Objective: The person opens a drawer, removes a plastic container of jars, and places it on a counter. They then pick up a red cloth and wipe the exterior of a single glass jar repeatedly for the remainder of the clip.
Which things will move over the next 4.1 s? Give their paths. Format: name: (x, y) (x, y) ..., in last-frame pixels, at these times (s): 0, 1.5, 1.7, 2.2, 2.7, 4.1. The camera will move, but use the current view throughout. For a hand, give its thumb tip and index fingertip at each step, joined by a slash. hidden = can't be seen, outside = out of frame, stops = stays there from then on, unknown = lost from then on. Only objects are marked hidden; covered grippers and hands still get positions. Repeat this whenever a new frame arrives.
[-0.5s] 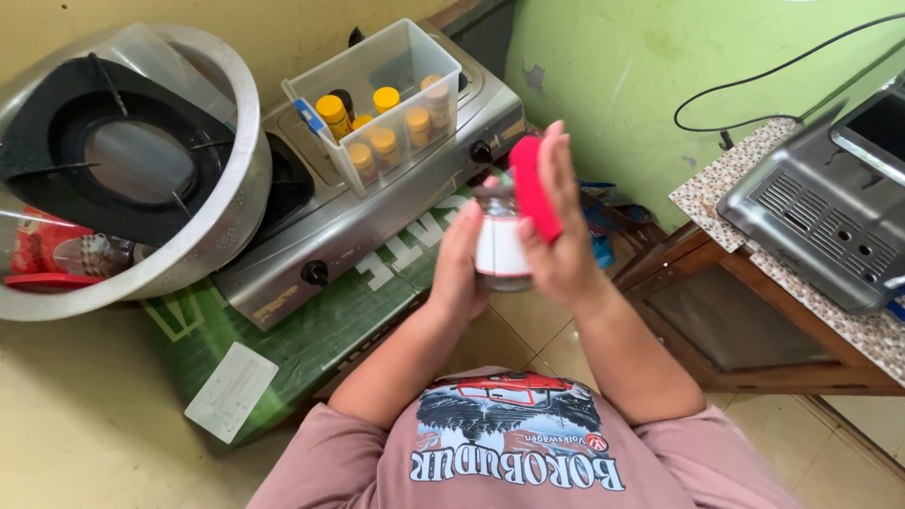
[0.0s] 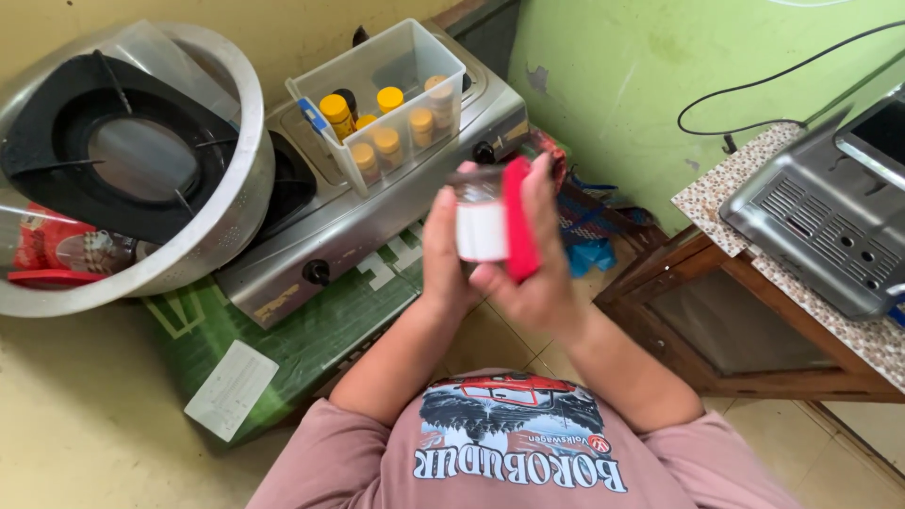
glass jar with white label: (481, 223) (504, 249) (471, 226) (503, 252) (483, 210) (518, 241)
red cloth: (519, 219) (533, 208) (486, 251) (526, 221) (468, 271) (570, 232)
left hand: (448, 191)/(471, 164) (485, 204)/(506, 212) (447, 179)/(474, 196) (485, 213)/(509, 208) (445, 170)/(483, 194) (547, 257)/(502, 183)
right hand: (470, 274)/(526, 178) (522, 251)/(533, 169) (469, 290)/(477, 216) (515, 255)/(522, 174) (454, 318)/(451, 247) (562, 259)/(583, 187)

